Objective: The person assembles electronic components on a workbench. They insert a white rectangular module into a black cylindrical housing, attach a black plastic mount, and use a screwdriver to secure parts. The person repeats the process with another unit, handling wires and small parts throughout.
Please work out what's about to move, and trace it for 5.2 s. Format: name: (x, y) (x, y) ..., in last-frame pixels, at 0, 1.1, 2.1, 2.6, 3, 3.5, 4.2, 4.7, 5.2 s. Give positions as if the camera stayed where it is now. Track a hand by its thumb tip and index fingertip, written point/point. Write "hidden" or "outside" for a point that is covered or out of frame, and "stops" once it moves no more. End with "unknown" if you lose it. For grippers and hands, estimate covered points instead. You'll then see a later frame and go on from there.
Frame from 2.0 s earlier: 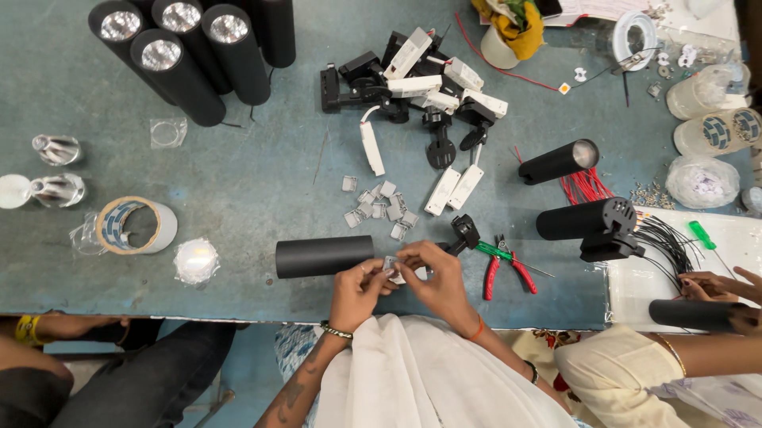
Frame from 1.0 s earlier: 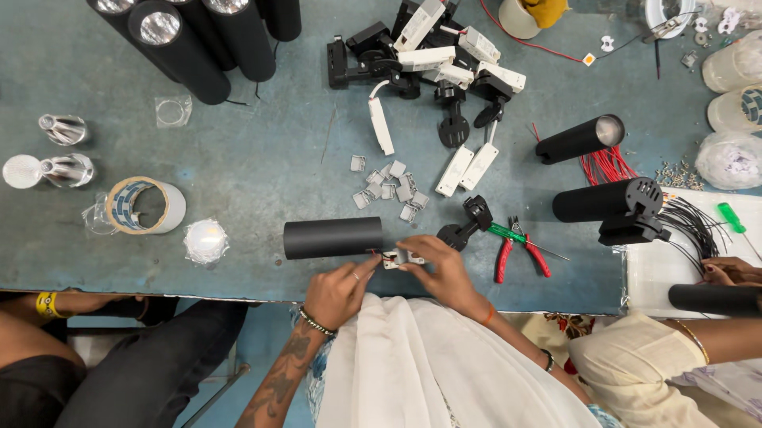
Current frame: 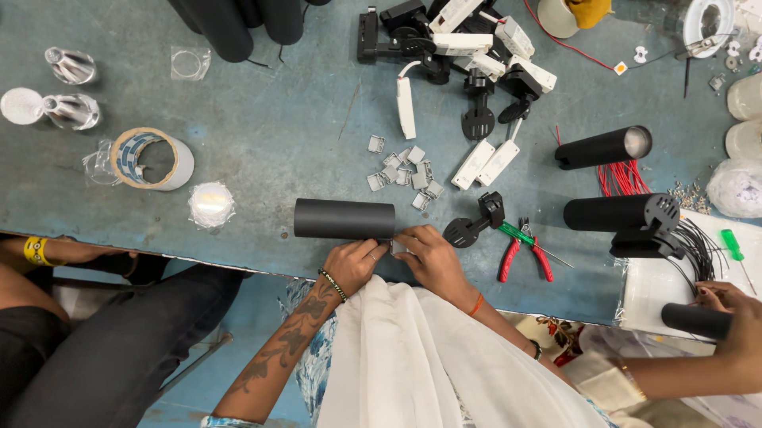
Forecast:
black cylindrical housing: (344, 220) (344, 220) (344, 220) (344, 220) (344, 220) (344, 220) (339, 208) (338, 208) (410, 216)
black plastic mount with round cap: (477, 221) (477, 221) (477, 221) (477, 221) (477, 221) (477, 221) (467, 227) (492, 209) (578, 182)
white rectangular module: (401, 248) (398, 254) (407, 251) (403, 251) (404, 250) (411, 238) (426, 244) (434, 228) (509, 215)
left hand: (373, 253)/(385, 244) (376, 262)/(387, 250) (385, 263)/(386, 242) (396, 270)/(395, 233) (394, 265)/(395, 235) (394, 270)/(391, 227) (382, 242)/(384, 204) (365, 229)/(378, 184) (437, 237)/(409, 188)
right hand: (400, 258)/(395, 237) (399, 261)/(393, 248) (395, 262)/(401, 251) (397, 264)/(397, 240) (398, 260)/(396, 243) (399, 250)/(405, 232) (465, 220)/(479, 199) (503, 219)/(521, 189) (624, 201)/(695, 151)

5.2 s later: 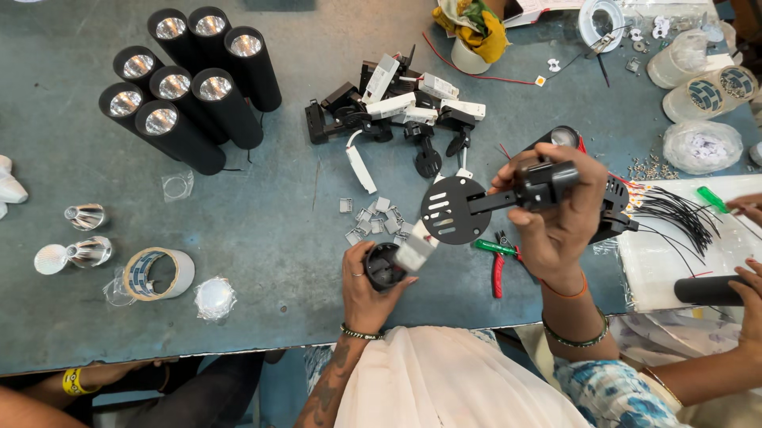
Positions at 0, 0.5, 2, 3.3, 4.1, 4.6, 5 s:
black plastic mount with round cap: (494, 200) (445, 217) (419, 262) (432, 266) (431, 258) (430, 270) (421, 275)
white rectangular module: (416, 248) (385, 254) (372, 263) (374, 258) (373, 260) stops
left hand: (413, 278)/(371, 242) (388, 272)/(371, 215) (374, 271)/(365, 249) (381, 267)/(364, 247) (382, 266)/(364, 251) (382, 271)/(367, 249) (376, 275)/(374, 255)
right hand: (508, 211)/(548, 156) (457, 233)/(487, 169) (418, 277)/(435, 237) (444, 286)/(439, 256) (434, 279)/(435, 250) (424, 292)/(435, 260) (419, 298)/(426, 270)

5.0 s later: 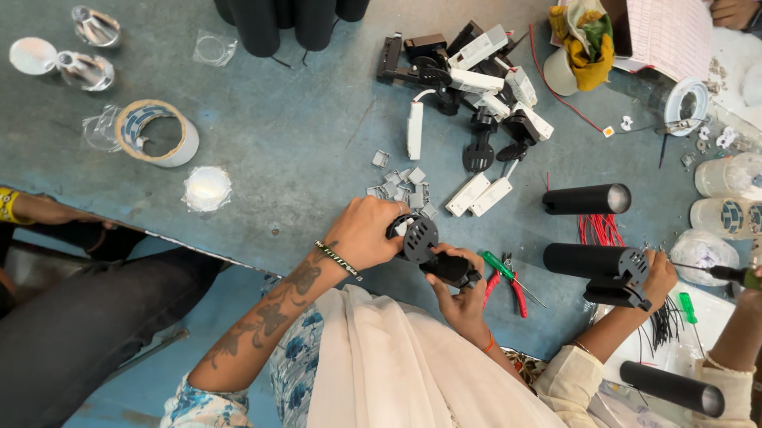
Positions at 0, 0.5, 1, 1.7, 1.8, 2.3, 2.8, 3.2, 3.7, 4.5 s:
black cylindrical housing: (405, 233) (400, 232) (402, 231) (400, 236) (401, 235) (410, 234) (405, 227) (407, 229) (423, 219) (406, 241)
black plastic mount with round cap: (438, 256) (435, 257) (431, 251) (430, 260) (433, 261) (432, 253) (432, 250) (435, 251) (446, 240) (424, 256)
left hand: (401, 238)/(407, 217) (385, 241)/(404, 213) (415, 231)/(421, 212) (414, 239)/(423, 221) (415, 238)/(423, 221) (405, 218)/(418, 213) (414, 234)/(418, 211) (415, 234)/(418, 209) (414, 183)/(412, 151) (409, 261)/(419, 233)
right hand: (426, 276)/(448, 254) (431, 280)/(451, 252) (425, 279)/(448, 249) (426, 290)/(437, 260) (427, 286)/(438, 261) (423, 281)/(437, 257) (423, 221)/(409, 198) (420, 223)/(412, 199) (485, 204)/(462, 193) (414, 269)/(437, 217)

